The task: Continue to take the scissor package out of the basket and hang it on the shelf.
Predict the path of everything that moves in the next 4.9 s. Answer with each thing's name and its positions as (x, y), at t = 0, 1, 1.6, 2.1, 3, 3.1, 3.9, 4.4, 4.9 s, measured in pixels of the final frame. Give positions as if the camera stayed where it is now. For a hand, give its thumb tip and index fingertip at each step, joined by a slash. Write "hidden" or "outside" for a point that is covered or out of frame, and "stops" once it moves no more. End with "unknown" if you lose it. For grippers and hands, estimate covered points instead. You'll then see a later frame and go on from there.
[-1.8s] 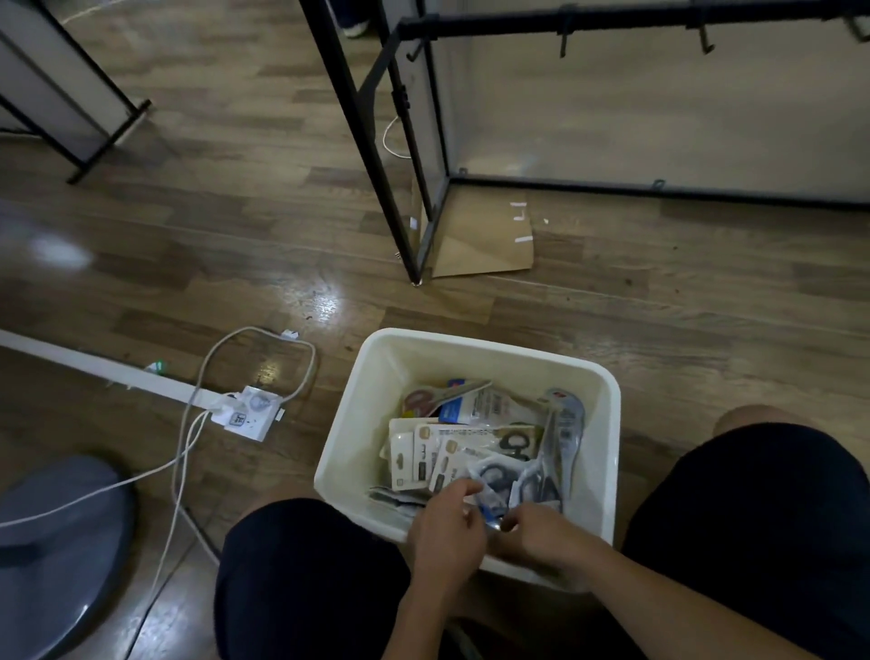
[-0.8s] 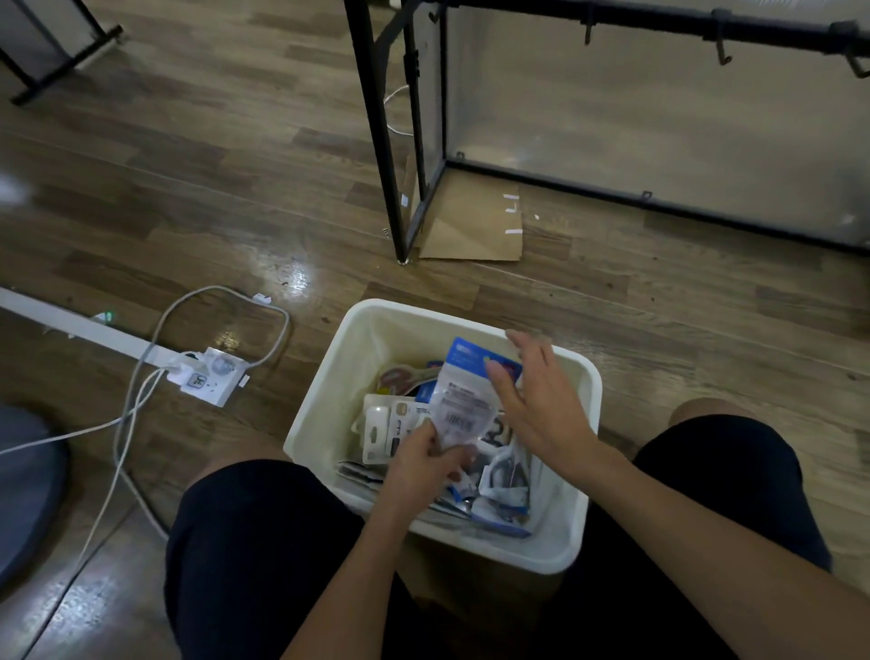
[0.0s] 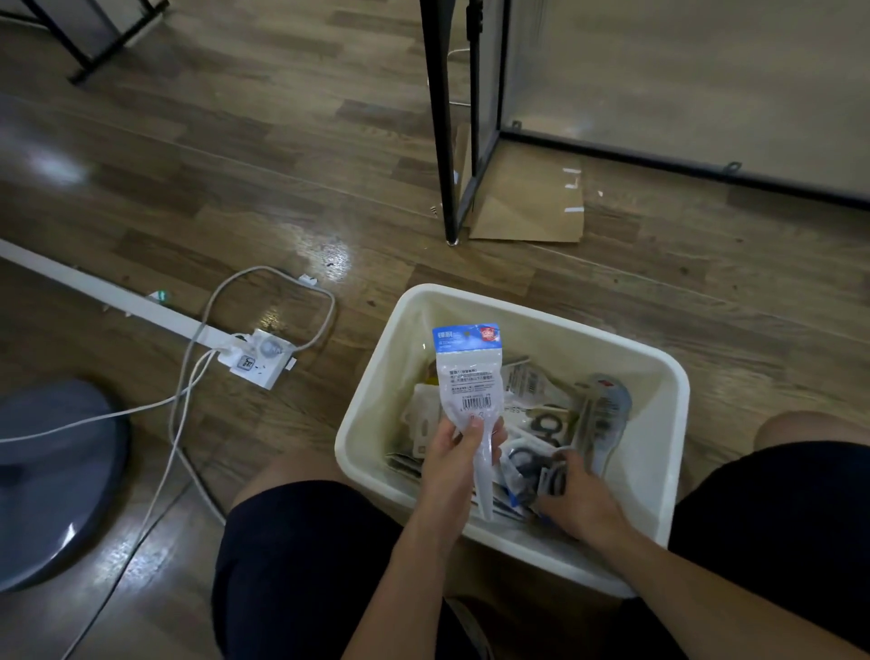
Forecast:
red-handled scissors pack with blue header: (470, 395) (459, 389) (450, 388) (452, 384) (432, 361) (416, 371) (403, 389) (401, 386) (409, 364)
black scissors in blue-white pouch: (526, 474) (496, 453) (496, 452) (498, 451) (518, 453) (513, 451) (503, 446) stops
black scissors in blue-white pouch: (602, 415) (602, 415) (581, 405) (574, 411) (474, 410) (464, 409) (451, 409) stops
left hand: (476, 418)/(475, 400) (501, 431)/(491, 414) (491, 435)/(475, 413) (490, 434)/(475, 410) (485, 409)/(476, 395) (476, 412)/(460, 398) (465, 409)/(435, 400) stops
right hand: (534, 501)/(555, 459) (514, 441)/(506, 427) (574, 413)/(619, 397) (563, 423)/(575, 415) (498, 417)/(487, 407) (516, 424)/(503, 402) (499, 448)/(500, 403) (503, 471)/(510, 416) (506, 485)/(509, 453)

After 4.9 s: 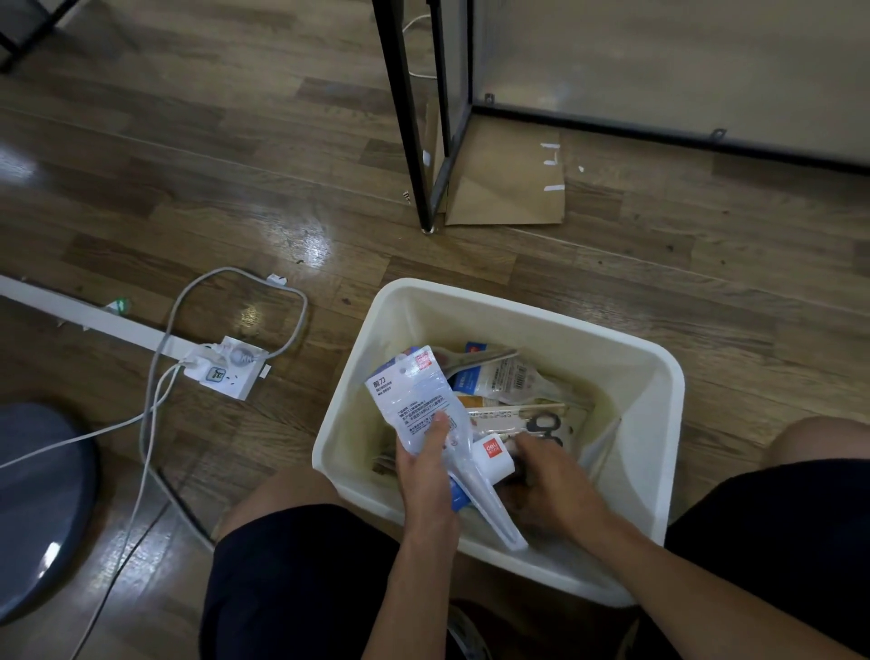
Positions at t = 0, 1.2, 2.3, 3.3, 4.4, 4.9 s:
red-handled scissors pack with blue header: (385, 372) (404, 354) (447, 287) hidden hidden hidden
black scissors in blue-white pouch: (491, 459) (460, 492) hidden hidden hidden hidden
black scissors in blue-white pouch: hidden (560, 363) (470, 400) hidden hidden hidden
left hand: (443, 416)/(417, 408) (459, 417)/(443, 406) (522, 393)/(498, 381) unknown
right hand: (494, 491)/(496, 458) (547, 370)/(559, 355) (528, 460)/(519, 429) unknown

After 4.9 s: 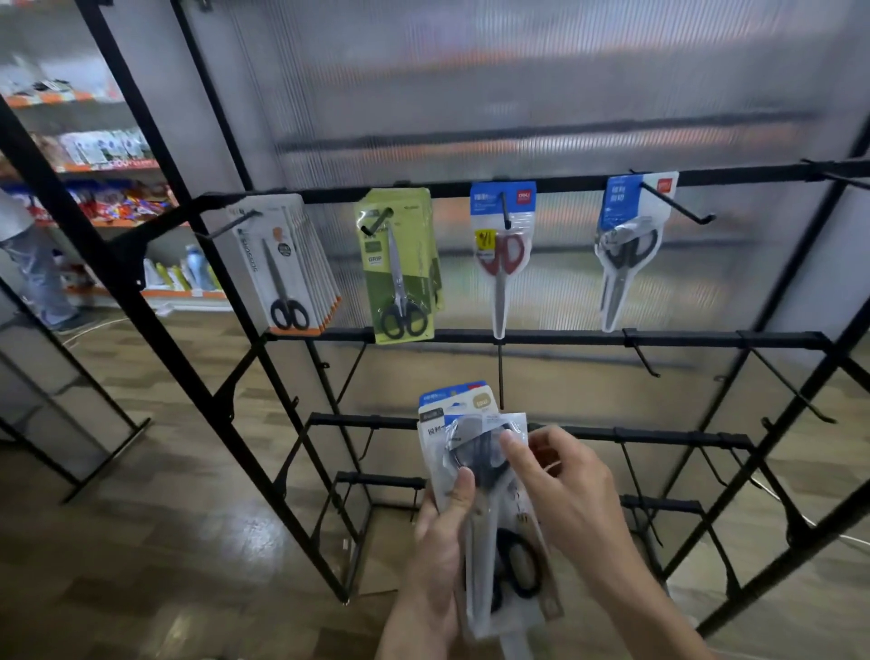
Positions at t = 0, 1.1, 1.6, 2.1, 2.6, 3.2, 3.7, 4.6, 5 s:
red-handled scissors pack with blue header: (449, 393) (437, 368) (444, 372) (478, 364) (468, 348) (511, 291) (535, 269) (531, 255) (547, 240)
black scissors in blue-white pouch: (483, 460) (486, 408) (496, 427) (511, 440) (567, 432) (674, 379) (699, 309) (633, 259) (625, 245)
black scissors on white blister card: (506, 510) (466, 473) (473, 488) (490, 492) (492, 458) (547, 404) (577, 372) (568, 350) (586, 337)
left hand: (484, 467)/(485, 469) (480, 447)/(470, 431) (481, 466)/(470, 441) (515, 479)/(489, 437) (509, 443)/(491, 420) (555, 382)/(534, 366) (584, 344)/(565, 335) (578, 330)/(551, 322) (597, 317)/(567, 305)
right hand: (506, 434)/(514, 465) (505, 390)/(499, 377) (514, 424)/(507, 379) (510, 383)/(517, 418) (571, 389)/(560, 387) (712, 321)/(694, 332) (742, 238)/(727, 246) (666, 205)/(676, 223) (652, 194)/(672, 224)

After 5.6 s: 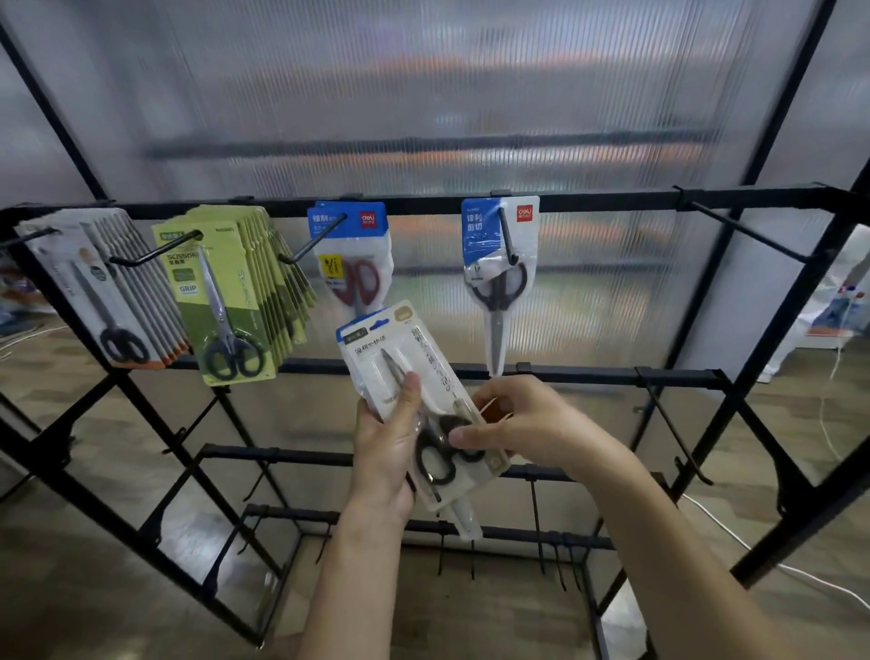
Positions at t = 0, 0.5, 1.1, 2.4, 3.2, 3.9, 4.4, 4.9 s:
red-handled scissors pack with blue header: (356, 327) (332, 343) (284, 377) (609, 324) (594, 303) (570, 300) (564, 317) (563, 363)
black scissors in blue-white pouch: hidden (395, 500) (346, 543) (594, 513) (656, 459) (639, 443) (640, 452) (643, 479)
black scissors in blue-white pouch: hidden (356, 398) (309, 435) (605, 408) (606, 382) (587, 369) (601, 380) (617, 403)
black scissors on white blister card: (421, 406) (429, 415) (389, 426) (765, 379) (778, 369) (688, 291) (676, 271) (676, 271)
left hand: (417, 378)/(402, 361) (387, 398)/(381, 384) (327, 438)/(327, 421) (624, 415)/(611, 396) (619, 381)/(612, 366) (602, 368)/(581, 361) (613, 383)/(585, 364) (594, 387)/(586, 378)
right hand: (449, 437)/(460, 414) (435, 425)/(448, 403) (399, 413)/(402, 402) (802, 387)/(786, 381) (804, 374)/(795, 380) (706, 282)/(709, 303) (674, 332)/(699, 335) (650, 376)/(646, 375)

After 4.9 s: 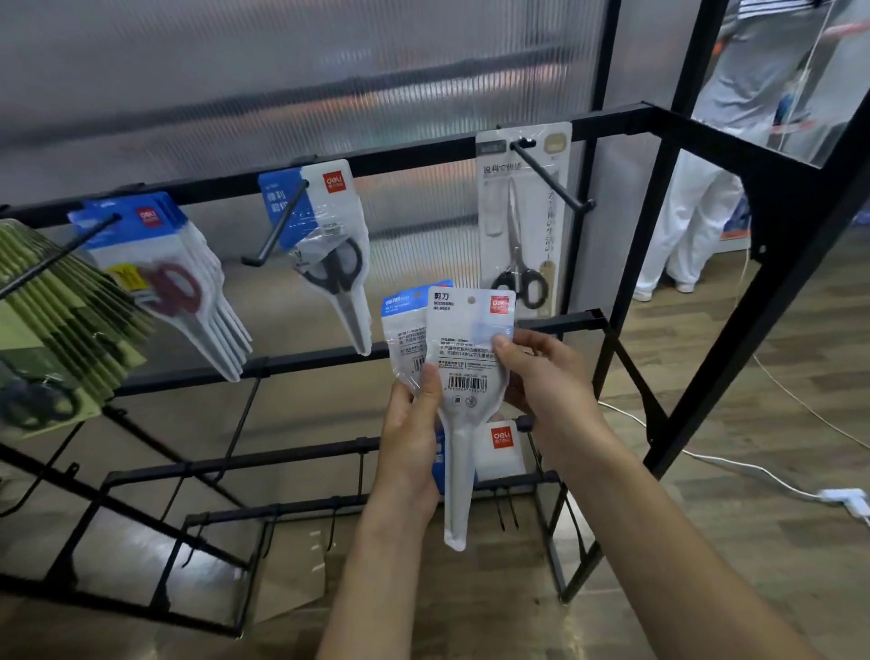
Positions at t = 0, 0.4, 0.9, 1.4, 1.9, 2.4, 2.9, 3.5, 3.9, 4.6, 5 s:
red-handled scissors pack with blue header: (409, 343) (396, 399) (341, 425) (295, 432) (255, 412) (237, 392) (214, 368) (209, 356) (203, 364) (189, 420) (171, 452)
black scissors in blue-white pouch: (496, 449) (428, 473) (379, 506) (308, 537) (291, 495) (270, 479) (256, 455) (254, 439) (242, 447) (191, 511) (177, 545)
black scissors in blue-white pouch: (469, 374) (456, 381) (423, 425) (328, 444) (198, 450) (181, 420) (242, 374) (282, 289) (289, 268) (272, 283) (272, 283)
left hand: (436, 365)/(442, 352) (408, 402)/(419, 394) (385, 464)/(369, 430) (341, 469)/(328, 434) (303, 444)/(289, 416) (281, 428)/(264, 393) (256, 404)/(240, 368) (254, 391)/(236, 352) (228, 393)/(228, 359) (215, 444)/(216, 412) (200, 477)/(202, 444)
right hand: (497, 341)/(500, 338) (471, 356)/(470, 352) (480, 329)/(410, 369) (366, 354)/(335, 369) (268, 326)/(266, 329) (250, 286)/(246, 303) (301, 267)/(303, 280) (314, 208)/(325, 234) (318, 199)/(338, 235) (204, 493)/(219, 449) (176, 606)/(217, 492)

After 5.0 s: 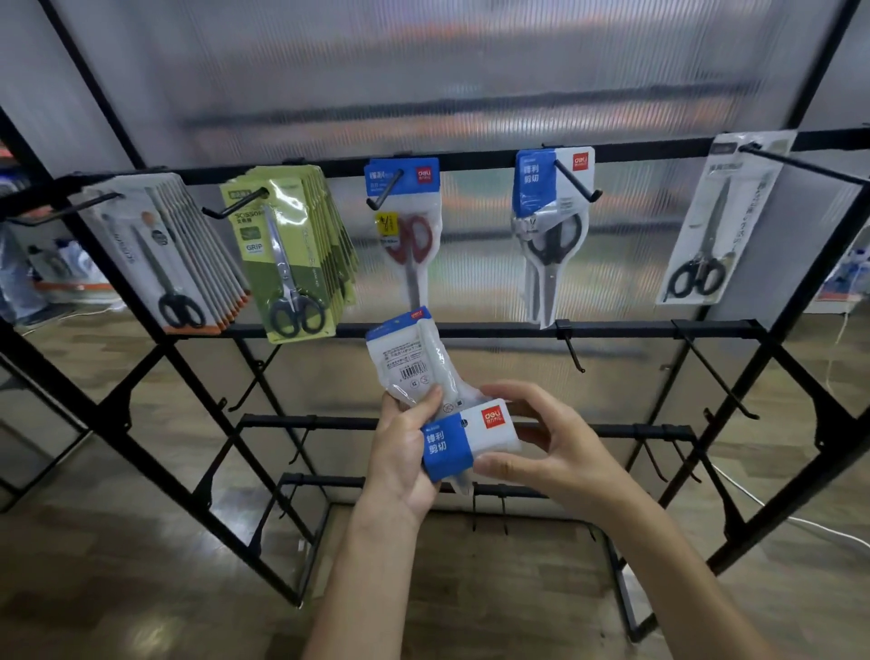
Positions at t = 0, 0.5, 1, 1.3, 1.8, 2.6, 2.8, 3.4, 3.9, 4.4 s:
red-handled scissors pack with blue header: (415, 366) (396, 383) (418, 385) (432, 380) (471, 362) (459, 327) (465, 321) (469, 335) (453, 354) (377, 297)
black scissors in blue-white pouch: (465, 423) (453, 419) (512, 405) (549, 364) (593, 297) (556, 237) (552, 233) stops
left hand: (442, 388)/(432, 366) (422, 398)/(413, 380) (424, 399)/(429, 380) (435, 391)/(442, 380) (473, 376)/(483, 365) (462, 339)/(473, 332) (464, 337)/(478, 327) (458, 336)/(493, 376) (447, 393)/(464, 395) (386, 419)/(391, 414)
right hand: (476, 467)/(476, 396) (477, 444)/(493, 437) (545, 358)/(536, 344) (575, 320)/(559, 323) (622, 221)/(600, 232) (574, 179)/(589, 195) (561, 169)/(586, 199) (492, 307)/(490, 308) (455, 323)/(452, 320) (386, 237)/(377, 239)

